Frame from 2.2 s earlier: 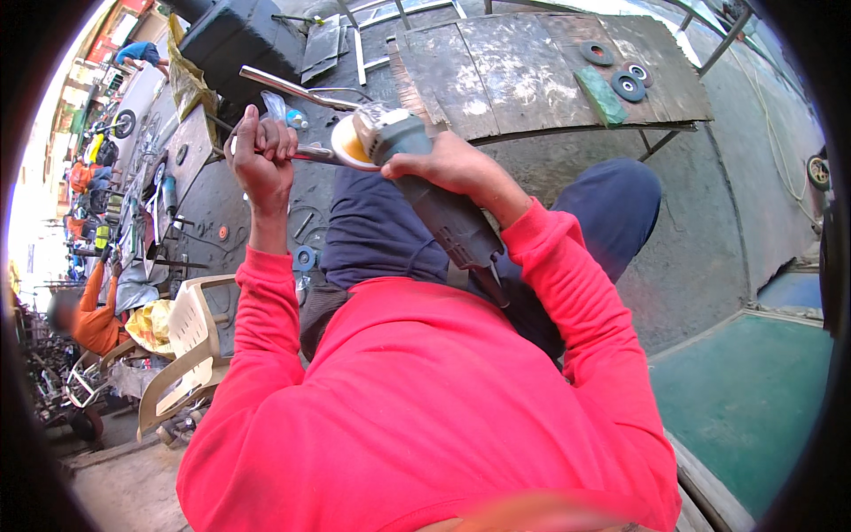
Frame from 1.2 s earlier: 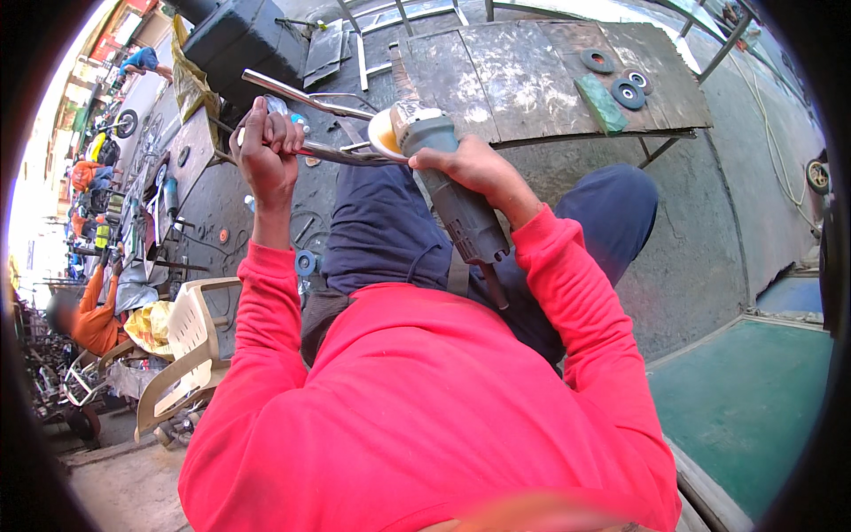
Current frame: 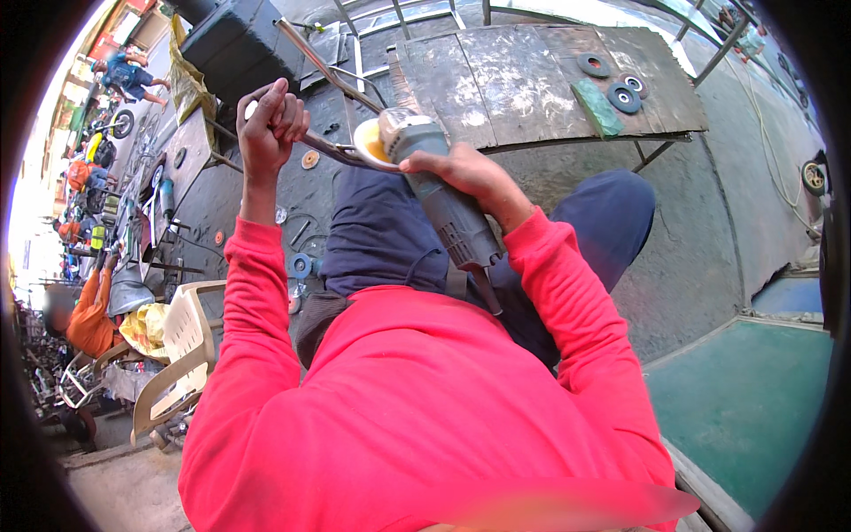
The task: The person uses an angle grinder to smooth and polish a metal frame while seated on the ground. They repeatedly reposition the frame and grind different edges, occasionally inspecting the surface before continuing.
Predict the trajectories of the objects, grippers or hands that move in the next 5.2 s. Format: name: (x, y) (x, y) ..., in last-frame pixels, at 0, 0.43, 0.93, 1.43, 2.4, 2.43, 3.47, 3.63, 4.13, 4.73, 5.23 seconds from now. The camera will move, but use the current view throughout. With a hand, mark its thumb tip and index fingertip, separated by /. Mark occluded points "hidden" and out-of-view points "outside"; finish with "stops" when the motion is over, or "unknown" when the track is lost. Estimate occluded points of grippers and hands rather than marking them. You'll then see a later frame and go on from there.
teal and grey angle grinder with yellow polishing disc: (433, 186) (455, 182) (518, 142) (504, 159) (499, 152) (496, 151) (482, 148) (463, 142) (459, 139) (475, 147) (513, 151)
U-shaped chrome tube frame: (339, 117) (349, 111) (366, 116) (380, 128) (386, 120) (386, 120) (388, 121) (386, 123) (386, 123) (385, 121) (386, 111)
left hand: (276, 83)/(270, 123) (271, 54)/(259, 89) (274, 3)/(268, 30) (252, 41)/(252, 67) (266, 33)/(266, 54) (267, 33)/(267, 54) (270, 33)/(273, 54) (270, 34)/(272, 53) (271, 32)/(273, 54) (265, 35)/(266, 55) (271, 24)/(270, 38)
right hand: (408, 166)/(420, 174) (427, 157)/(442, 171) (511, 110)/(510, 132) (494, 128)/(494, 146) (479, 117)/(485, 137) (479, 117)/(484, 136) (464, 116)/(472, 132) (449, 116)/(457, 127) (443, 113)/(451, 125) (459, 117)/(466, 130) (499, 120)/(507, 137)

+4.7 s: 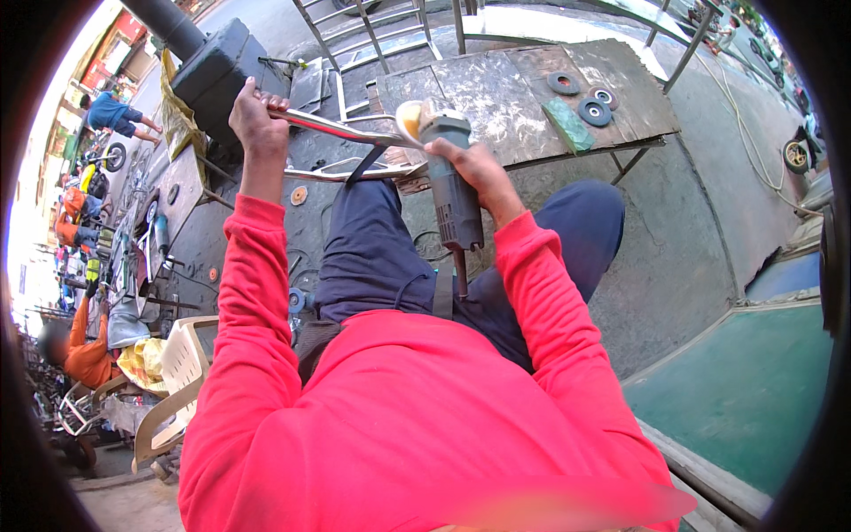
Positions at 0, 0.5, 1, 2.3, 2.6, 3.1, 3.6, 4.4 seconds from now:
teal and grey angle grinder with yellow polishing disc: (451, 176) (488, 176) (477, 174) (470, 166) (475, 167) (498, 167) (560, 160) (553, 163)
U-shaped chrome tube frame: (366, 157) (369, 147) (367, 148) (370, 147) (370, 148) (376, 142) (409, 111) (391, 71)
left hand: (251, 78)/(253, 97) (257, 65)/(256, 80) (261, 59)/(260, 71) (259, 68)/(261, 81) (259, 71)/(260, 86) (270, 57)/(270, 75) outside outside
right hand: (433, 149)/(442, 161) (472, 148)/(481, 163) (456, 143)/(467, 158) (451, 141)/(465, 151) (450, 141)/(464, 151) (481, 139)/(491, 154) (552, 139)/(552, 160) (543, 139)/(545, 158)

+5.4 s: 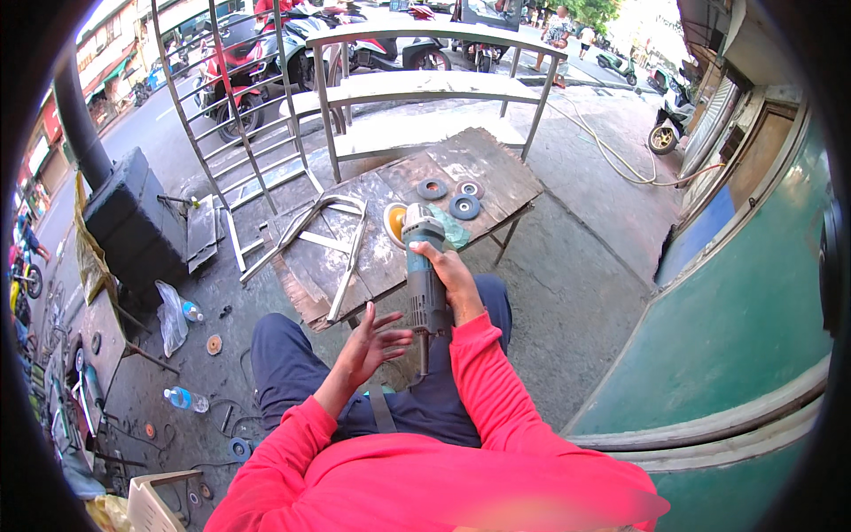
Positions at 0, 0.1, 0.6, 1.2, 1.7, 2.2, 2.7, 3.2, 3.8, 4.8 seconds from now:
teal and grey angle grinder with yellow polishing disc: (423, 266) (416, 268) (391, 265) (315, 261) (287, 262) (275, 270) (273, 273) (283, 271) (284, 270) (290, 271)
left hand: (371, 310)/(394, 320) (388, 304)/(418, 313) (401, 314)/(419, 323) (351, 318)/(351, 307) (330, 308)/(326, 295) (321, 315)/(316, 303) (317, 316)/(319, 310) (322, 318)/(322, 311) stops
right hand: (417, 246)/(416, 255) (410, 246)/(409, 254) (384, 247)/(386, 253) (396, 263)/(405, 275) (541, 151)/(541, 137) (466, 229)/(474, 226) (408, 302)/(428, 312) (406, 306)/(428, 314) (408, 305)/(420, 309) (412, 308)/(419, 311)

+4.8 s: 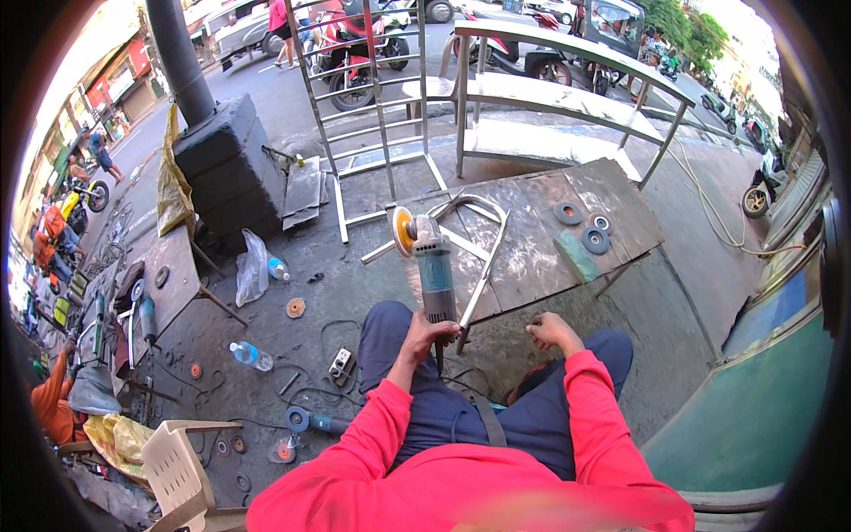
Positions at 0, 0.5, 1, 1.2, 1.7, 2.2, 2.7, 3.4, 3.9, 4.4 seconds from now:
teal and grey angle grinder with yellow polishing disc: (435, 269) (439, 271) (491, 290) (515, 287) (540, 262) (549, 264) stops
U-shaped chrome tube frame: (465, 245) (465, 245) (465, 245) (465, 245) (465, 245) (465, 245) (465, 245) (465, 245) (483, 255) (483, 300)
left hand: (456, 325)/(454, 320) (459, 328)/(455, 324) (496, 351)/(486, 338) (515, 342)/(504, 338) (547, 296)/(530, 302) (559, 307)/(525, 284) (555, 300)/(531, 299) (385, 241)/(368, 236) (385, 279)/(373, 282) (398, 348)/(388, 351)
right hand: (528, 328)/(532, 332) (528, 322)/(535, 329) (530, 290)/(526, 302) (539, 281)/(535, 296) (578, 276)/(572, 288) (577, 277)/(570, 287) (575, 279)/(570, 290) (493, 321)/(502, 332) (489, 308)/(496, 325) (507, 330)/(515, 342)

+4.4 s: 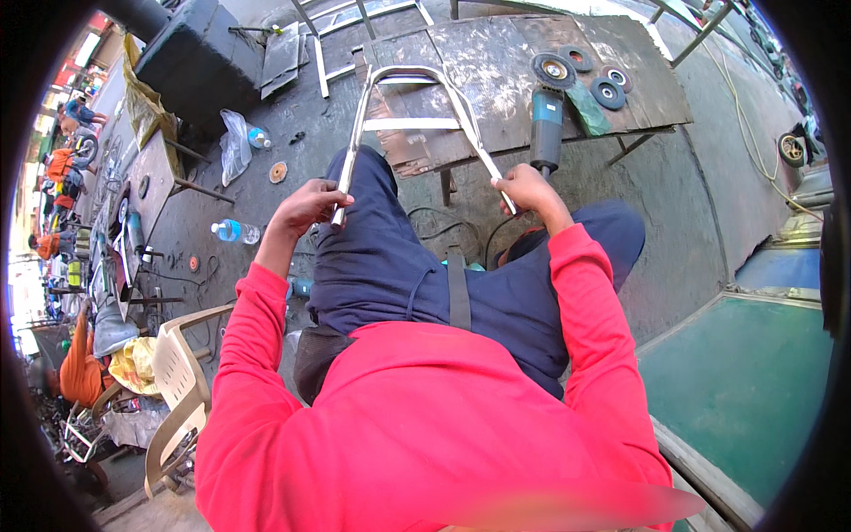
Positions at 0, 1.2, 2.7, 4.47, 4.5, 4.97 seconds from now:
U-shaped chrome tube frame: (412, 124) (414, 72) (354, 252) (350, 214) (349, 214) (313, 238)
left hand: (350, 197)/(342, 201) (646, 117)/(648, 135) (92, 136)/(112, 58) (311, 156)/(317, 162) (310, 155)/(317, 160) (254, 162)/(268, 162)
right hand: (490, 178)/(500, 194) (392, 203)/(413, 218) (562, 86)/(510, 93) (413, 101)/(413, 125) (410, 99)/(410, 124) (357, 87)/(354, 117)

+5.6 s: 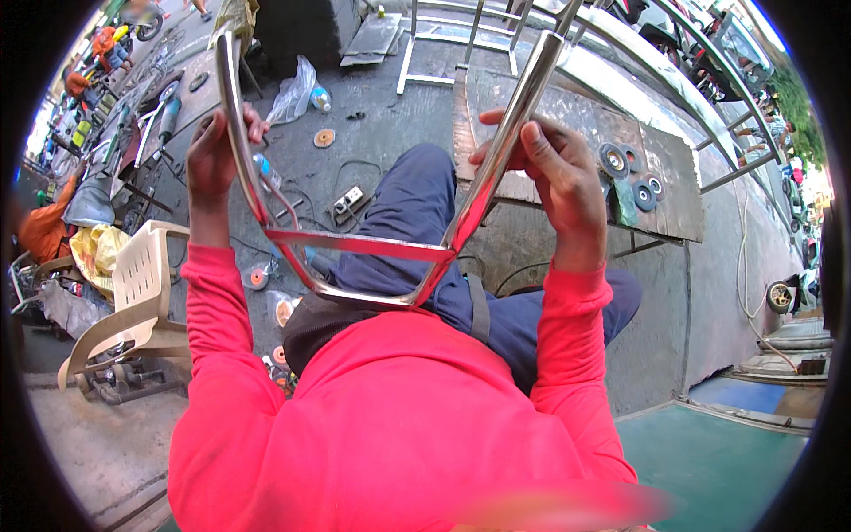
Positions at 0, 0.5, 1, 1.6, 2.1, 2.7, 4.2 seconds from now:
U-shaped chrome tube frame: (359, 245) (367, 278) (393, 197) (403, 210) (395, 196) (404, 186) (430, 161)
left hand: (213, 114)/(247, 117) (156, 121)/(212, 86) (226, 98)/(294, 72) (247, 79)/(322, 80) (256, 18)/(305, 58) outside/(322, 4) outside
right hand: (533, 122)/(487, 121) (612, 121)/(546, 109) (656, 123)/(590, 104) (641, 131)/(582, 116) (642, 114)/(583, 108) (633, 106)/(584, 107) (618, 129)/(599, 133)

